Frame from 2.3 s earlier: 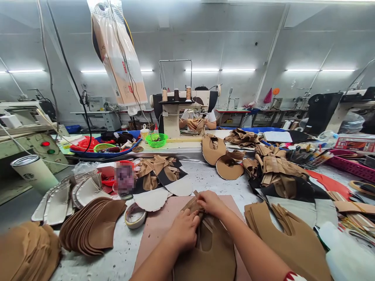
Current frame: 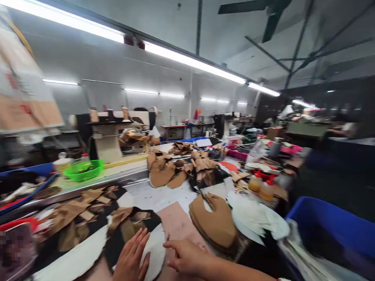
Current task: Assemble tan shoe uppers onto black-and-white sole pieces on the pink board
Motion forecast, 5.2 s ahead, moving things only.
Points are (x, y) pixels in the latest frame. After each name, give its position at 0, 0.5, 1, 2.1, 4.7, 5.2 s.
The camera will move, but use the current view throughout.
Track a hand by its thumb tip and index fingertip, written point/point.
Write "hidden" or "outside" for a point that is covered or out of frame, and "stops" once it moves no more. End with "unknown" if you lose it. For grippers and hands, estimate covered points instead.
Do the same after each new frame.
black-and-white shoe piece with tan straps: (136, 244) (161, 267) stops
right hand: (172, 261)/(165, 245) (256, 206)/(253, 203) (258, 227)/(244, 205) (260, 196)/(260, 197) unknown

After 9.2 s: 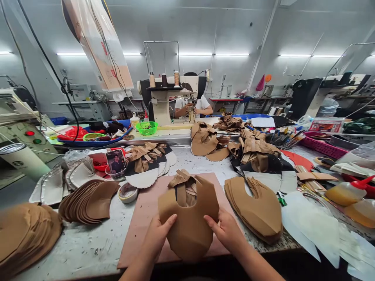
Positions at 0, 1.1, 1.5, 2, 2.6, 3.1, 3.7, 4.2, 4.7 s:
tan U-shaped upper piece: (189, 225) (190, 227) (187, 218) (183, 214) (179, 215) stops
left hand: (178, 214)/(179, 209) (174, 216)/(174, 215) (205, 251)/(206, 220) (213, 242)/(207, 209) (208, 218)/(208, 214) (209, 218)/(203, 216) (209, 220)/(203, 215) (209, 222)/(203, 215) (207, 222)/(204, 217)
right hand: (204, 215)/(199, 208) (201, 222)/(202, 217) (202, 209)/(197, 198) (204, 198)/(203, 197) (203, 199)/(196, 196) (202, 194)/(195, 192) (204, 190)/(197, 190) (202, 189)/(201, 188) (203, 190)/(203, 189)

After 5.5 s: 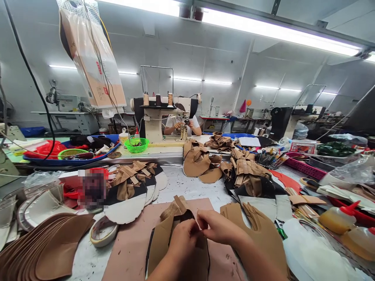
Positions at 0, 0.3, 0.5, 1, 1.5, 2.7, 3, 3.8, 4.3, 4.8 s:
tan U-shaped upper piece: (179, 258) (185, 263) (187, 264) (186, 261) (185, 258) (184, 259) (186, 257) (172, 253) (172, 257) (171, 260)
left hand: (196, 233)/(199, 235) (189, 225)/(193, 225) (191, 224)/(196, 223) (193, 221)/(196, 220) (191, 219)/(195, 217) (191, 213)/(194, 218) (191, 213)/(192, 215) (194, 254)/(199, 236) (195, 257)/(199, 239) (196, 260)/(198, 238)
right hand: (209, 231)/(205, 228) (205, 246)/(197, 246) (206, 253)/(193, 243) (207, 253)/(195, 239) (203, 248)/(194, 237) (200, 246)/(194, 233) (201, 247)/(192, 229) (206, 234)/(197, 232) (200, 229)/(198, 232) (198, 228)/(196, 229)

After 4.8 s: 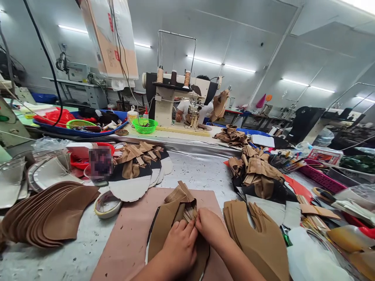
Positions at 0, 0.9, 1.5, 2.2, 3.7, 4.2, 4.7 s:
tan U-shaped upper piece: (170, 242) (171, 240) (173, 232) (174, 234) (179, 260) (182, 256) (178, 260)
left hand: (195, 247)/(199, 227) (194, 245)/(199, 228) (206, 240)/(202, 220) (207, 241)/(203, 220) outside/(178, 251) outside/(173, 245) (162, 234)/(167, 221)
right hand: (200, 217)/(197, 218) (205, 225)/(200, 225) (201, 210)/(192, 207) (197, 206)/(197, 207) (174, 211)/(170, 212) (167, 220)/(169, 218) (181, 211)/(174, 203)

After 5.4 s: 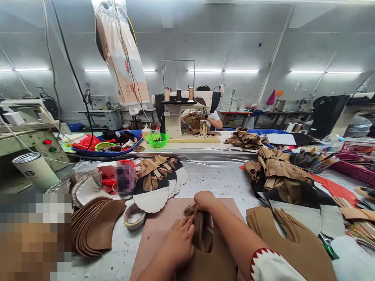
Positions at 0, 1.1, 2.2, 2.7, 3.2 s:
black-and-white shoe piece with tan straps: (202, 226) (202, 226) (205, 232) (198, 229) (193, 241)
tan U-shaped upper piece: (204, 261) (203, 266) (208, 269) (189, 252) (202, 279)
left hand: (191, 244)/(195, 229) (193, 253)/(202, 239) outside (209, 239)/(212, 240) (207, 253)/(203, 252)
right hand: (199, 209)/(197, 205) outside/(200, 256) (217, 227)/(219, 232) (211, 251)/(204, 247) outside

